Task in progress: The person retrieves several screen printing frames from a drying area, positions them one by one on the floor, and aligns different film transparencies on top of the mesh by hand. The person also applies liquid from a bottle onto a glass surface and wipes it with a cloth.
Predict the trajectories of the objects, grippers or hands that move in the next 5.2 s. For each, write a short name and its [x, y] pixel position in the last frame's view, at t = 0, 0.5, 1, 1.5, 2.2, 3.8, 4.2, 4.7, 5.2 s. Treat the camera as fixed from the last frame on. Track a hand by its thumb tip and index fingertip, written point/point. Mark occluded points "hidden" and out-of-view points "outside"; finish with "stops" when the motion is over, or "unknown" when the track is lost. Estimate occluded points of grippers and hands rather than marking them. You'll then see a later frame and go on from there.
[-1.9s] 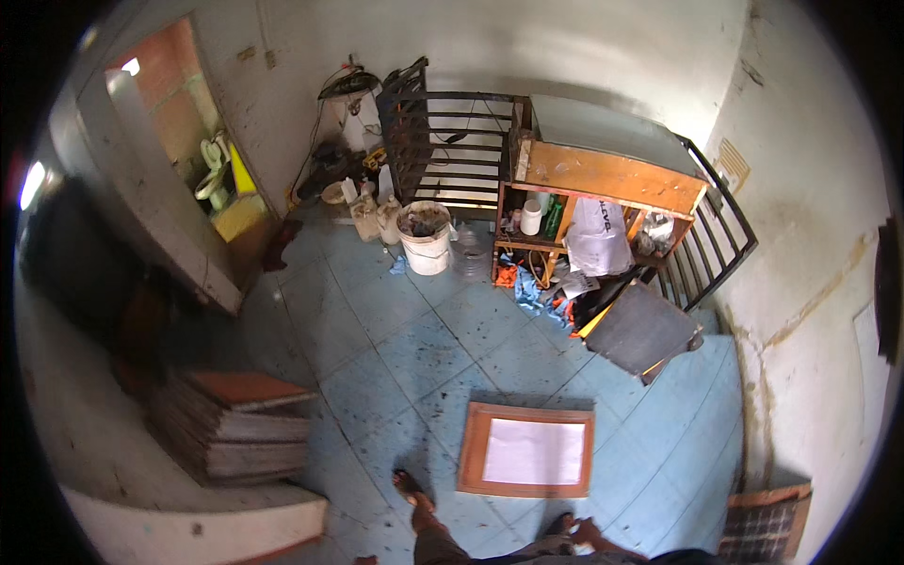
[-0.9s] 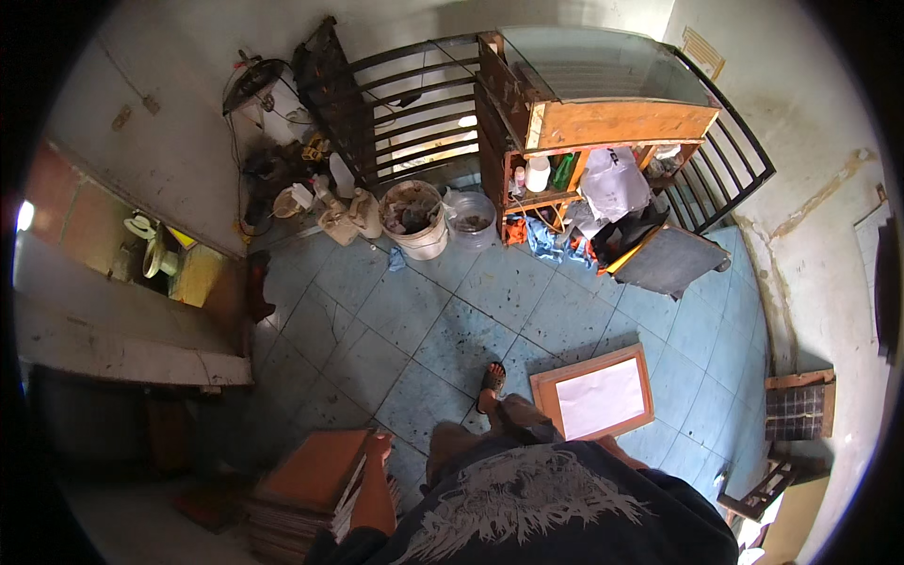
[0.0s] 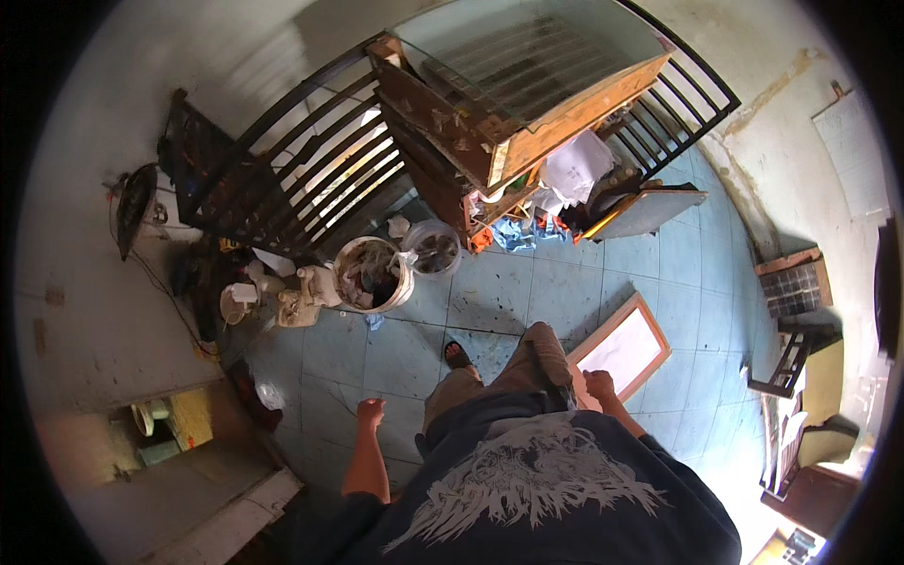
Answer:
green plastic bottle: [518, 181] [518, 181] [518, 181] [518, 181] [518, 181] [584, 201] [591, 95] [555, 22] [572, 19]
light blue rag: [517, 234] [517, 234] [517, 234] [517, 234] [544, 237] [660, 243] [684, 188] [689, 149] [714, 148]
left hand: [381, 399]/[382, 402] [445, 317]/[439, 323] [541, 247]/[537, 249] [574, 223]/[570, 222] [503, 236]/[497, 234] [574, 187]/[563, 182] [615, 85]/[591, 90] [570, 32]/[565, 27] [585, 32]/[581, 26]
right hand: [581, 374]/[587, 381] [596, 326]/[597, 331] [579, 315]/[586, 315] [586, 305]/[593, 305] [584, 305]/[591, 302] [649, 262]/[652, 261] [660, 209]/[653, 199] [668, 177]/[659, 166] [692, 173]/[681, 167]

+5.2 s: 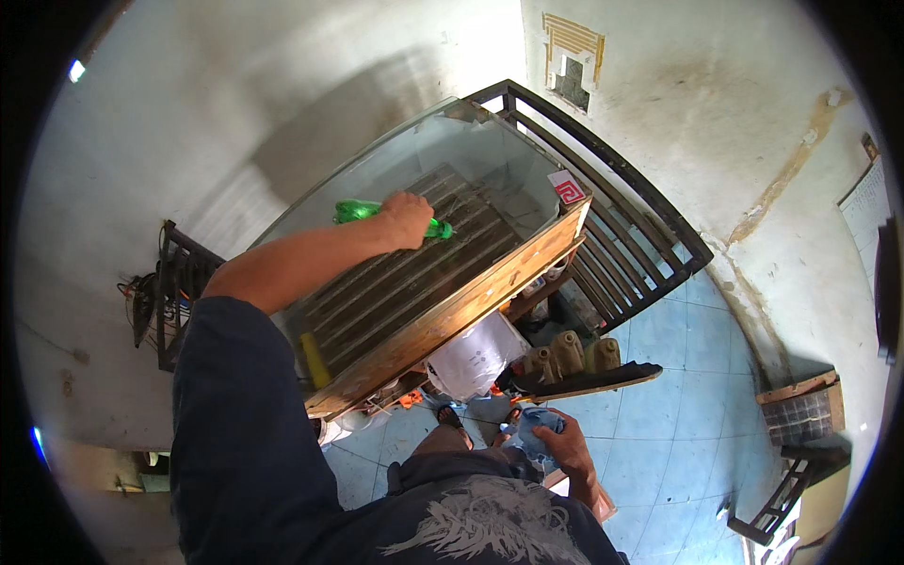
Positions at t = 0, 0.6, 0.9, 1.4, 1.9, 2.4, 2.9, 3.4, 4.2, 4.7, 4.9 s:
green plastic bottle: [390, 219] [270, 251] [271, 292] [419, 180] [420, 130] [314, 219] [242, 321] [243, 356] [245, 377] stops
light blue rag: [533, 434] [544, 417] [531, 405] [568, 421] [582, 429] [558, 408] [462, 268] [471, 262] [490, 211] [412, 259] [480, 202]
left hand: [407, 234]/[409, 221] [286, 256]/[282, 246] [293, 295]/[287, 283] [442, 190]/[439, 181] [440, 135]/[435, 126] [342, 220]/[333, 206] [245, 303]/[251, 306] [248, 350]/[245, 350] [245, 372]/[242, 372] [248, 374]/[239, 379] [256, 377]/[241, 382]
right hand: [535, 431]/[532, 413] [543, 411]/[539, 410] [529, 399]/[526, 403] [574, 414]/[565, 421] [583, 421]/[572, 425] [560, 393]/[552, 397] [452, 234]/[465, 234] [440, 251]/[438, 223] [464, 165]/[470, 142] [379, 219]/[373, 197] [454, 149]/[456, 129]

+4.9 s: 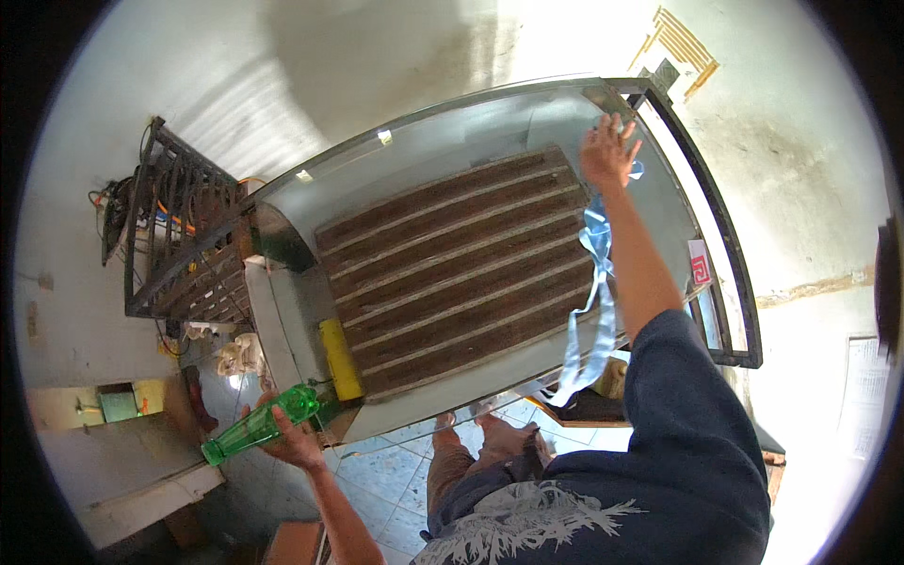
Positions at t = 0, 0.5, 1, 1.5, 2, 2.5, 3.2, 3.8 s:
green plastic bottle: [263, 424] [272, 433] [281, 432] [283, 432] [280, 428] [282, 430] [285, 429] [289, 435]
light blue rag: [599, 226] [432, 195] [487, 158] [534, 201] [383, 354] [480, 324] [523, 287] [568, 299]
left hand: [274, 408]/[247, 404] [285, 420]/[254, 424] [289, 427]/[260, 425] [309, 425]/[272, 417] [303, 424]/[272, 417] [304, 426]/[268, 420] [311, 426]/[277, 418] [315, 429]/[279, 421]
right hand: [586, 144]/[597, 121] [364, 203]/[351, 176] [438, 133]/[435, 118] [508, 156]/[509, 133] [362, 368]/[343, 334] [437, 342]/[425, 300] [485, 313]/[474, 272] [531, 250]/[536, 209]

